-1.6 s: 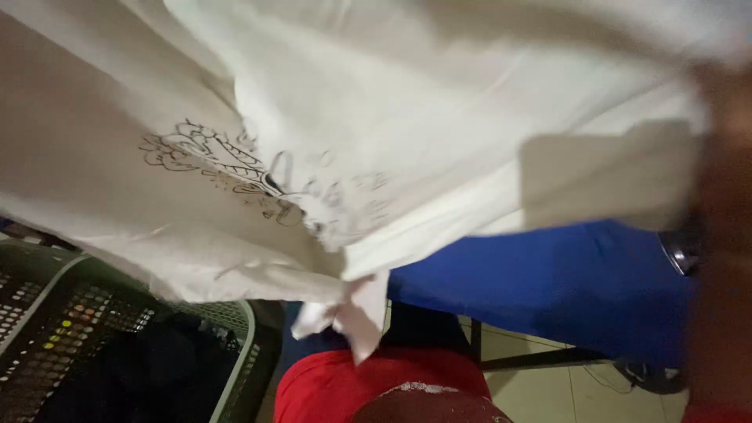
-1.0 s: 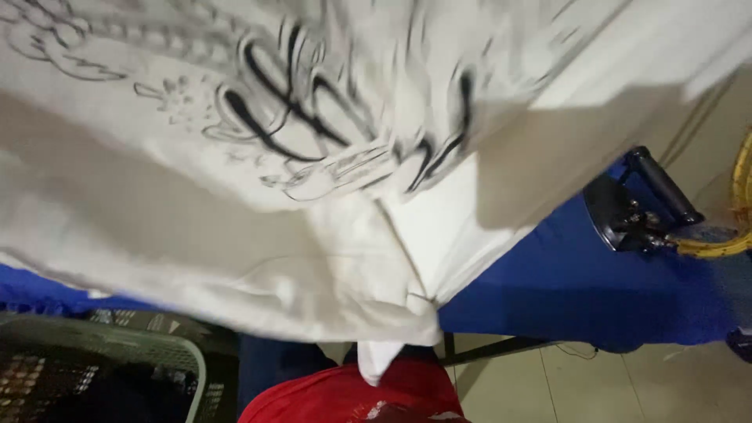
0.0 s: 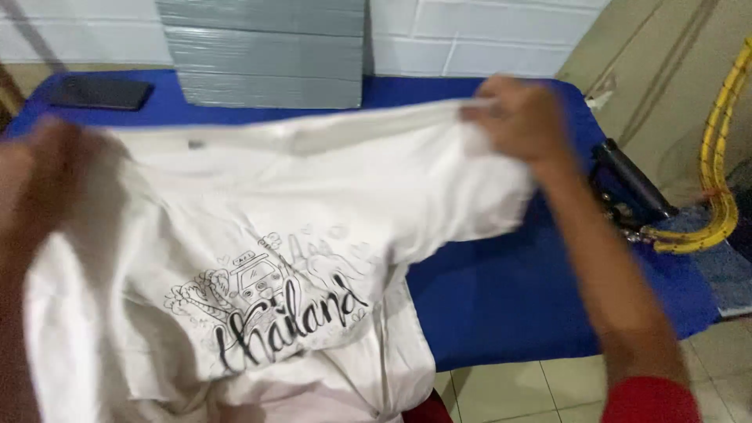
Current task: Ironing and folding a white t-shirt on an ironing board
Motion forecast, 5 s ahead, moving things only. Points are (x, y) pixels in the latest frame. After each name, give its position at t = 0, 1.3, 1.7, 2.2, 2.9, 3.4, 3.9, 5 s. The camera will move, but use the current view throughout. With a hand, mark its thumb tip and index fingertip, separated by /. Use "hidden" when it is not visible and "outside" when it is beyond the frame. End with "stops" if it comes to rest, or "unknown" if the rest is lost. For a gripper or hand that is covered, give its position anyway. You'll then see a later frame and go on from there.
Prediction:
white Thailand-print t-shirt: (259, 282) (298, 254) (306, 277) (308, 280) (308, 291) (299, 292) (300, 301) (307, 297)
black steam iron with yellow hose: (629, 194) (629, 194) (629, 194) (629, 194) (586, 210) (408, 189) (381, 185) (430, 178)
left hand: (105, 152)/(83, 164) (194, 152)/(209, 156) (267, 180)/(268, 178) (278, 181)/(277, 171) (278, 181)/(275, 170) (267, 170)/(266, 162) (269, 171)/(266, 163) (272, 175)/(269, 168)
right hand: (467, 109)/(484, 99) (566, 118)/(578, 113) (502, 147)/(499, 142) (422, 200)/(420, 170) (585, 182)/(605, 187) (410, 162)/(434, 164) (391, 158)/(417, 157) (448, 144)/(476, 149)

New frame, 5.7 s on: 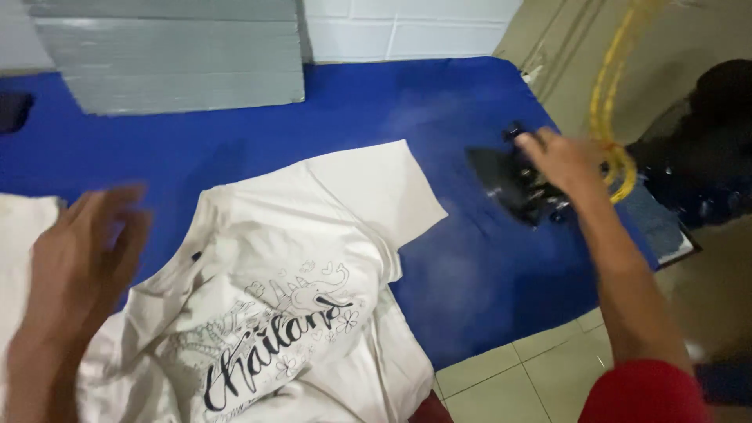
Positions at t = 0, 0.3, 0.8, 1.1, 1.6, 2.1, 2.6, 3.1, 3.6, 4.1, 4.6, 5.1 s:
white Thailand-print t-shirt: (270, 323) (259, 337) (276, 344) (336, 323) (414, 295) (405, 292) stops
black steam iron with yellow hose: (517, 180) (545, 165) (545, 165) (545, 165) (545, 165) (545, 165) (545, 165) (499, 157) (353, 194) (224, 221) (147, 252) (171, 321)
left hand: (142, 223)/(137, 199) outside outside unknown
right hand: (519, 139)/(542, 143) (389, 136)/(384, 119) (471, 128)/(469, 118) unknown

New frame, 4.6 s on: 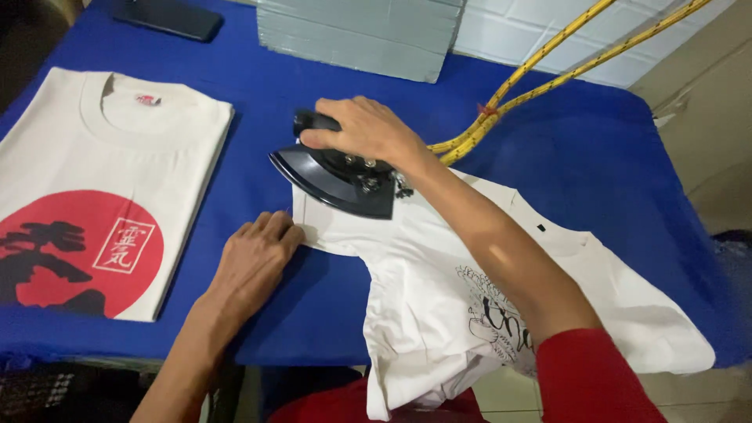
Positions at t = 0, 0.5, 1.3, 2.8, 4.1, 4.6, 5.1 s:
white Thailand-print t-shirt: (470, 294) (470, 294) (470, 294) (269, 182) (360, 311) (361, 297) (371, 286)
black steam iron with yellow hose: (341, 170) (357, 233) (535, 182) (584, 157) stops
left hand: (295, 243)/(297, 243) (249, 262)/(255, 246) (234, 261)/(237, 249) unknown
right hand: (297, 140)/(325, 131) (325, 225)/(350, 201) (530, 139)/(545, 131) (398, 4)/(408, 4) (476, 218)/(473, 213) (452, 229)/(462, 227) (454, 228)/(462, 235)

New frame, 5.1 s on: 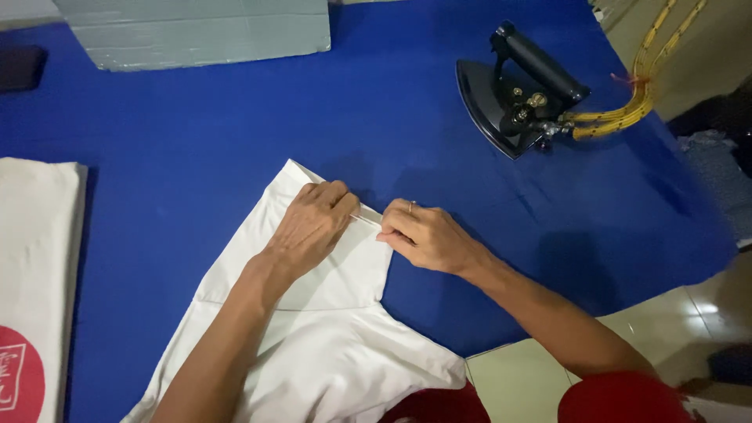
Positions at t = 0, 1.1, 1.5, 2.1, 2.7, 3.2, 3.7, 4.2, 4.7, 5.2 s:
black steam iron with yellow hose: (515, 96) (515, 96) (515, 96) (515, 96) (515, 96) (515, 96) (515, 96) (515, 96) (496, 132) (422, 221)
left hand: (350, 213)/(345, 215) (356, 224)/(360, 222) (358, 226)/(359, 220) (360, 226)/(360, 220) (360, 220)/(356, 221) (369, 207)/(361, 193) (380, 217)/(379, 205) (399, 256)/(402, 220) (390, 243)/(399, 199) (313, 200)/(305, 167)
right hand: (382, 230)/(391, 236) (385, 216)/(389, 220) (384, 227)/(387, 221) (388, 219)/(382, 217) (392, 218)/(390, 215) (401, 218)/(403, 215) (408, 218)/(408, 215) (484, 111)/(489, 111) (481, 89)/(502, 95) (416, 191)/(431, 181)

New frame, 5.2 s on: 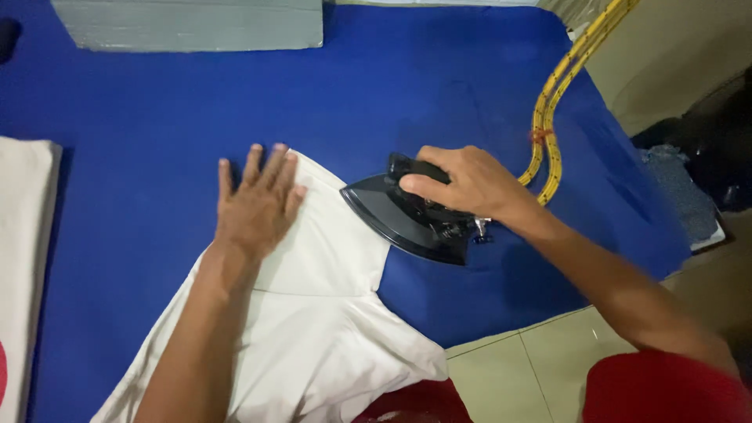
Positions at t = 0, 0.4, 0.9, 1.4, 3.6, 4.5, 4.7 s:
white Thailand-print t-shirt: (294, 317) (294, 317) (294, 317) (294, 317) (303, 269) (368, 107) (427, 227)
black steam iron with yellow hose: (414, 214) (368, 200) (340, 189) (444, 238) hidden (720, 264) (720, 264)
left hand: (303, 191)/(296, 160) (263, 172)/(251, 139) (207, 142)/(197, 114) (220, 148)/(214, 127) unknown
right hand: (409, 183)/(422, 175) (344, 161)/(374, 157) (298, 142)/(331, 132) (427, 197)/(449, 182) (685, 253)/(670, 246) outside (663, 229)/(640, 220)

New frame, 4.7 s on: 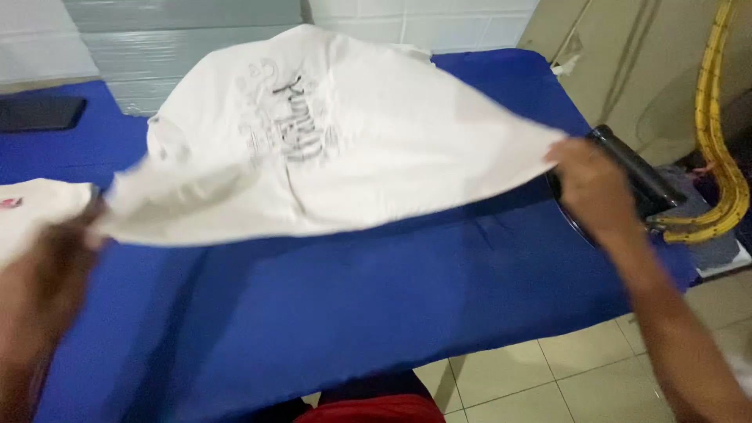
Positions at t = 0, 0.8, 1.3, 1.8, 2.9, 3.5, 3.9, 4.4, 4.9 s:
white Thailand-print t-shirt: (329, 147) (303, 190) stops
black steam iron with yellow hose: (629, 182) (629, 182) (629, 182) (575, 174) (339, 173) (488, 142) (490, 184) (492, 233) (358, 250)
left hand: (118, 257)/(122, 230) (126, 255)/(133, 241) (209, 260)/(210, 219) (184, 311)/(198, 280) (169, 278)/(151, 234) (159, 281)/(162, 259) (167, 276)/(168, 261) (189, 305)/(212, 269) (258, 381)/(282, 337)
right hand: (574, 166)/(549, 158) (504, 165)/(501, 158) (447, 140)/(448, 112) (585, 129)/(591, 146) (337, 147)/(367, 146) (490, 95)/(516, 103) (483, 141)/(505, 132) (491, 208)/(512, 203) (347, 233)/(363, 225)

